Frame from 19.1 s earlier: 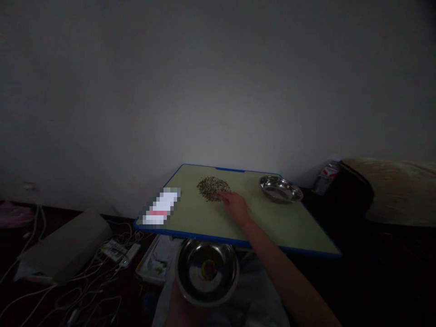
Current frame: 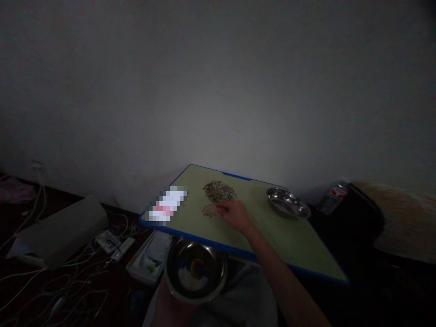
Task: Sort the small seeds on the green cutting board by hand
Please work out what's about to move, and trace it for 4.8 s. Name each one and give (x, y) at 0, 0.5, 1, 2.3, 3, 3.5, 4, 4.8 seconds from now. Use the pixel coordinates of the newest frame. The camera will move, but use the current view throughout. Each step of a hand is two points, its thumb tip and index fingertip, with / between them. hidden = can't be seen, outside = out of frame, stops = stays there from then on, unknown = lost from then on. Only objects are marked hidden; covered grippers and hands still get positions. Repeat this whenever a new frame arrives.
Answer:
clear plastic scraper: (211, 211) (198, 230) (205, 229) (226, 207) (223, 206) (219, 203) stops
left hand: (204, 289)/(194, 251) (201, 287)/(191, 263) (206, 286)/(191, 248) (207, 287)/(189, 246) (204, 290)/(186, 250) (202, 284)/(182, 247) unknown
right hand: (219, 210)/(213, 208) (207, 230)/(200, 231) (214, 228)/(206, 226) (230, 209)/(228, 208) (227, 207)/(224, 209) (224, 204)/(221, 208) (223, 204)/(219, 208) (221, 203)/(218, 205)

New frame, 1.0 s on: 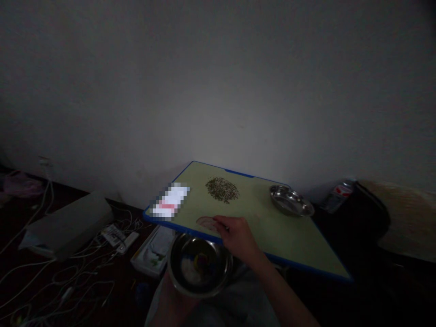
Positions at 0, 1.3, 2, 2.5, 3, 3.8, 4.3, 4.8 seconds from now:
clear plastic scraper: (208, 224) (229, 204) (225, 202) (222, 200) (222, 201) (220, 199) stops
left hand: (209, 279)/(195, 243) (210, 281)/(192, 240) (207, 283)/(189, 244) (205, 278)/(185, 242) unknown
right hand: (217, 224)/(209, 221) (233, 206)/(230, 205) (230, 204)/(226, 206) (227, 200)/(223, 205) (225, 200)/(222, 205) (224, 199)/(220, 202) stops

